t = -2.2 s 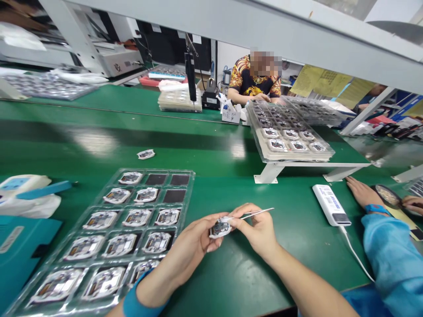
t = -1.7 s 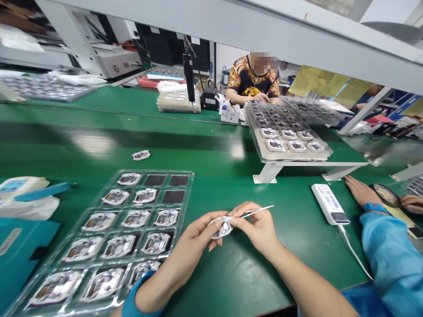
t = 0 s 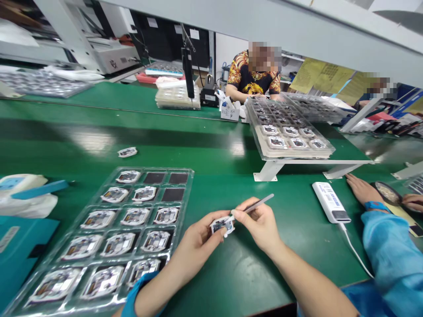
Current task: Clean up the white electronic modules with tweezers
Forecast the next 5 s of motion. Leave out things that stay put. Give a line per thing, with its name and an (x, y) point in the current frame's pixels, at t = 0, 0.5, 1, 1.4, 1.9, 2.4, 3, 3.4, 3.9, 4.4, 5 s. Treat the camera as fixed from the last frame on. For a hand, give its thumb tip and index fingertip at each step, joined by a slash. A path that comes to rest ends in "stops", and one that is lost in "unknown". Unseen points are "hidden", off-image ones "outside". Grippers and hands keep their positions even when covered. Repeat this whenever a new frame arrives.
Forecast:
left hand: (231, 232)/(232, 216) (231, 230)/(231, 214) (228, 217)/(226, 216) (223, 213)/(226, 212) (224, 215)/(228, 217) (222, 221)/(228, 219) (224, 221)/(230, 217) (228, 225)/(231, 216) (225, 227)/(230, 216) (226, 224)/(230, 215) (224, 217)/(228, 216)
right hand: (232, 212)/(238, 212) (231, 214)/(235, 215) (230, 214)/(233, 216) (232, 214)/(235, 214) (227, 217)/(231, 218) (229, 213)/(232, 213) (229, 213)/(232, 214) (231, 211)/(235, 212) (230, 213)/(234, 214) (230, 214)/(233, 216) (235, 212)/(238, 211)

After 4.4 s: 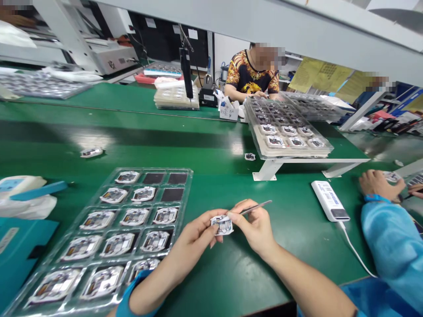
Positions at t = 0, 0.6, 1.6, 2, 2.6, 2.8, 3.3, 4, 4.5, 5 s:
metal tweezers: (251, 209) (256, 209) (251, 210) (251, 217) (251, 217) (249, 212) (250, 212) (251, 212) (250, 218) (249, 212)
left hand: (225, 223)/(229, 214) (222, 216)/(227, 216) (223, 214)/(227, 220) (224, 214)/(225, 222) (222, 217)/(224, 224) (222, 217)/(224, 227) (224, 217)/(222, 227) (224, 216)/(225, 222) (222, 219)/(222, 222) (227, 233)/(222, 217)
right hand: (229, 213)/(232, 215) (234, 211)/(237, 210) (229, 215)/(232, 213) (226, 223)/(230, 223) (227, 223)/(231, 223) (228, 217)/(231, 218) (228, 219)/(232, 218) (229, 216)/(232, 219) (227, 220)/(229, 221) (230, 215)/(231, 216)

